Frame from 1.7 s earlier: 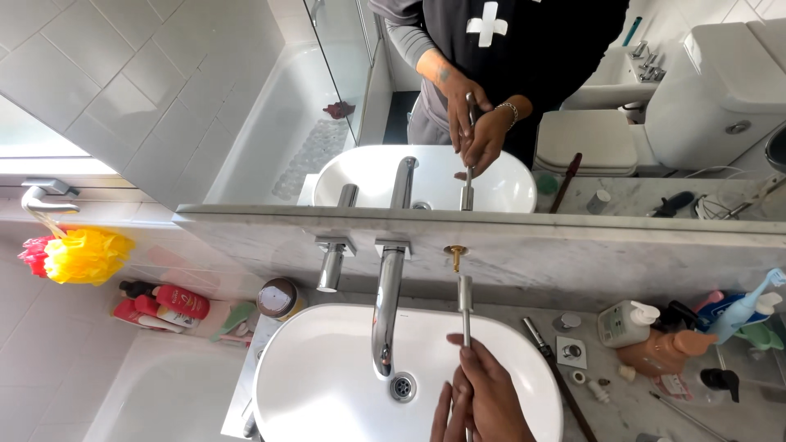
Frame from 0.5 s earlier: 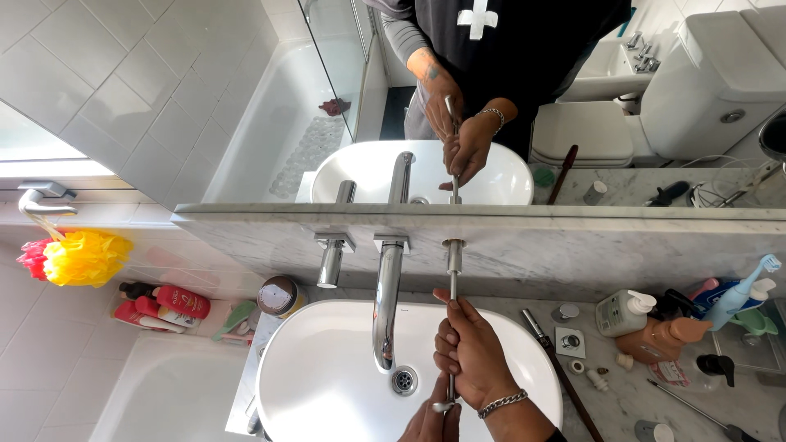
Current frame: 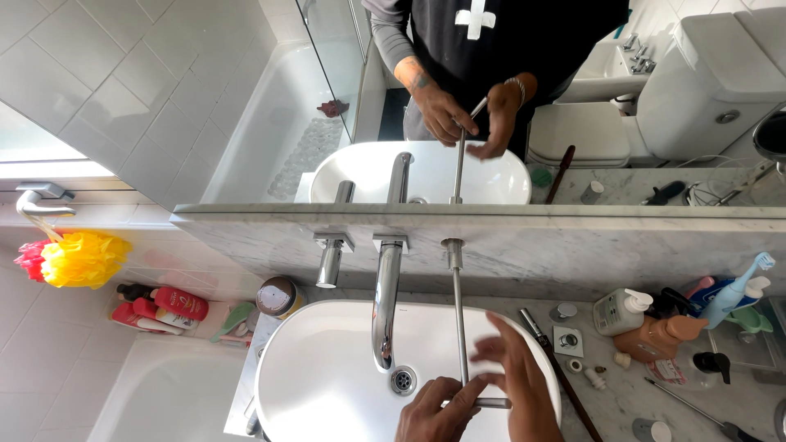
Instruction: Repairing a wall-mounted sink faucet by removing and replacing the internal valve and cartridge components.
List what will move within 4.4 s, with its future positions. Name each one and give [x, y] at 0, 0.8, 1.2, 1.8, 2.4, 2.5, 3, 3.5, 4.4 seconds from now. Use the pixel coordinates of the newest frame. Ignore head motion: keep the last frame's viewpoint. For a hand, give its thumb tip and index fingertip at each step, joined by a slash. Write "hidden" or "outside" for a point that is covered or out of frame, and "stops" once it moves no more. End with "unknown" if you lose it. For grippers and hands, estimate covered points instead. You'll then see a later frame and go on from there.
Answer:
steel T-handle socket wrench: [461, 325] [449, 329] [452, 326] [469, 322] [467, 323] [474, 319] [467, 312] [449, 324] [449, 301]
left hand: [471, 410]/[477, 376] [419, 401]/[418, 364] [446, 341]/[449, 349] [470, 329]/[479, 343] [469, 306]/[476, 319] [470, 305]/[477, 318] [468, 300]/[475, 315] [385, 365]/[419, 381] [427, 358]/[431, 393]
right hand: [505, 344]/[481, 320] [427, 403]/[450, 352] [478, 382]/[454, 346] [448, 404]/[486, 365] [468, 418]/[495, 380] [469, 414]/[481, 377] [427, 390]/[485, 344] [418, 395]/[464, 342] [424, 365]/[435, 330]

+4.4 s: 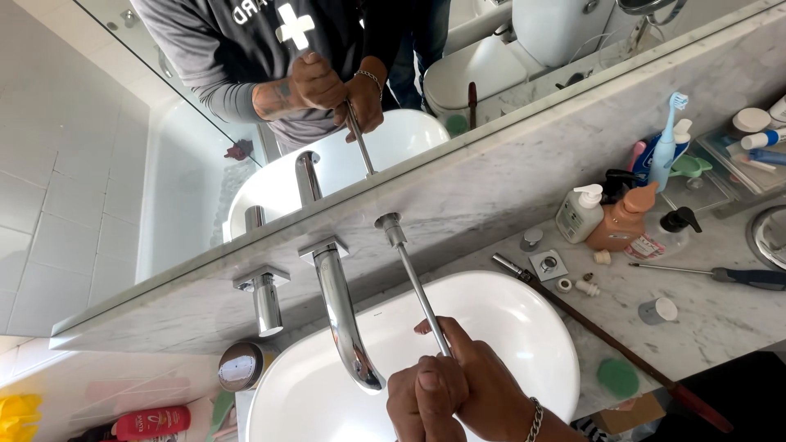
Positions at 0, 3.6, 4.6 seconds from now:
steel T-handle socket wrench: [419, 290] [576, 315] [576, 315]
dark-handled screwdriver: [715, 274] [715, 274] [506, 356]
brass valve stem: hidden [385, 228] [398, 219]
left hand: [419, 368]/[444, 402] [377, 255]/[394, 257] [392, 245]/[412, 233]
right hand: [423, 373]/[420, 327] [644, 383]/[650, 383] [495, 372]/[486, 334]

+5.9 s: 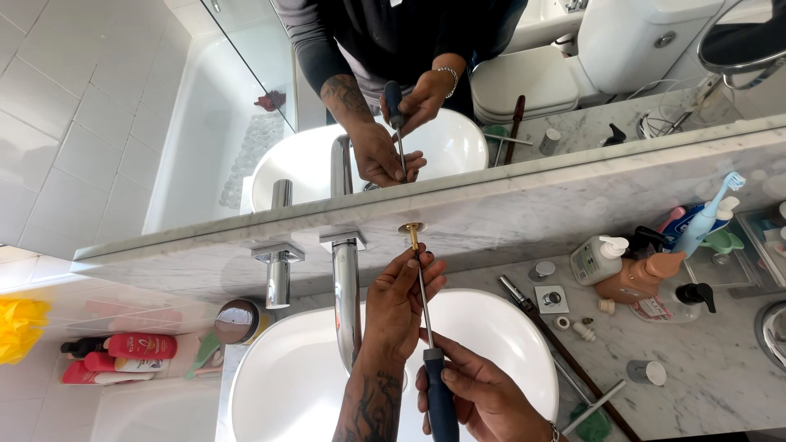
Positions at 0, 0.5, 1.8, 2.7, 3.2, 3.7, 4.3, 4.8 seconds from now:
dark-handled screwdriver: [432, 354] [424, 347] [422, 350] [444, 351] [723, 407] [696, 354] [697, 343] [697, 343]
left hand: [410, 262]/[423, 248] [417, 262]/[426, 254] [402, 251]/[414, 249] [400, 248]/[416, 254] [395, 250]/[412, 257] [399, 250]/[420, 260] [399, 252]/[414, 259] [407, 243]/[426, 252]
right hand: [445, 370]/[421, 337] [421, 366]/[417, 332] [422, 307]/[410, 320] [418, 302]/[423, 326] [721, 353]/[703, 361] [707, 322]/[720, 330] [690, 326]/[727, 318] [689, 323]/[720, 320]

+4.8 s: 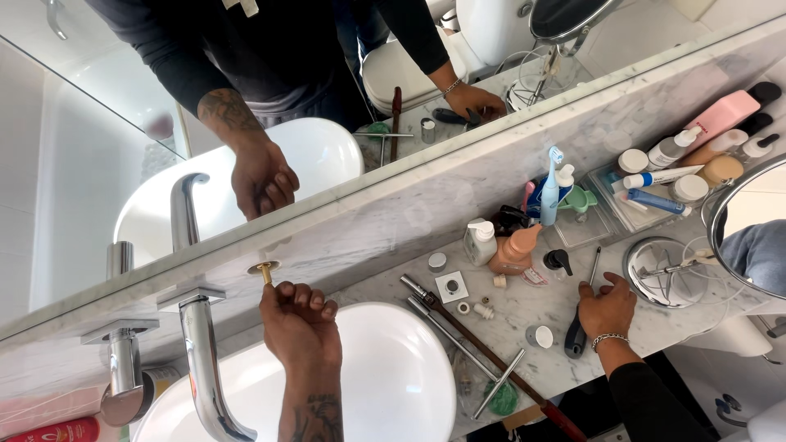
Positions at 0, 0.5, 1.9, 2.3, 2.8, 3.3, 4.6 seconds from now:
white plastic stem adapter: [484, 311] [484, 311] [502, 308] [510, 301] [510, 304] [513, 312] [525, 304]
left hand: [267, 288]/[285, 295] [274, 291]/[279, 301] [281, 292]/[286, 306] [275, 294]/[295, 296] [272, 292]/[284, 298] [271, 291]/[282, 299] [442, 315]/[446, 310]
right hand: [582, 286]/[607, 277] [581, 286]/[603, 277] [494, 316]/[502, 302] [507, 308]/[508, 294] [521, 305]/[509, 293] [525, 307]/[506, 296] [537, 305]/[524, 300]

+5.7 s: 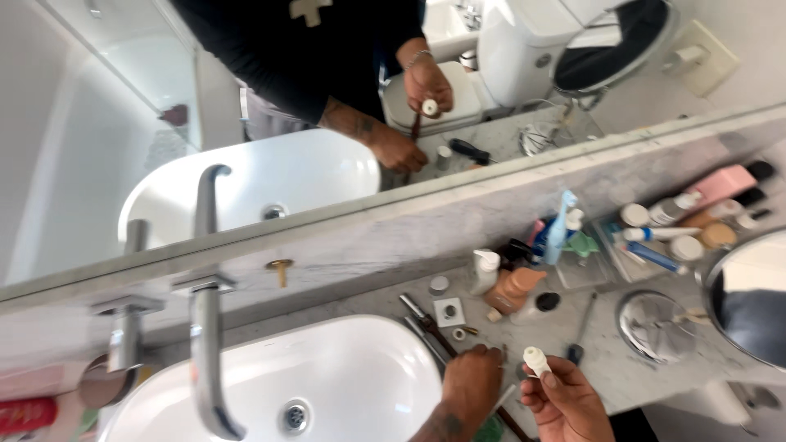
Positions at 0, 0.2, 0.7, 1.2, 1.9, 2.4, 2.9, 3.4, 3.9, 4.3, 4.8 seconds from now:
white plastic stem adapter: [536, 361] [470, 357] [284, 335] [272, 333] [274, 313] [281, 335] [279, 317] [286, 309] stops
left hand: [492, 376]/[489, 367] [433, 364]/[440, 354] [277, 333]/[296, 314] [294, 346]/[281, 335] [292, 326]/[275, 315] [288, 334]/[275, 320] [279, 313]/[293, 300] [280, 308]/[292, 299] [282, 307]/[295, 298] [282, 306]/[295, 292] [281, 313]/[293, 294]
right hand: [555, 377]/[545, 361] [482, 374]/[481, 358] [308, 338]/[305, 336] [300, 328]/[295, 321] [303, 311]/[296, 308] [306, 334]/[306, 307] [286, 325]/[287, 314] [291, 320]/[289, 315] [366, 316]/[344, 297] [355, 298]/[338, 288] [401, 280]/[398, 280]

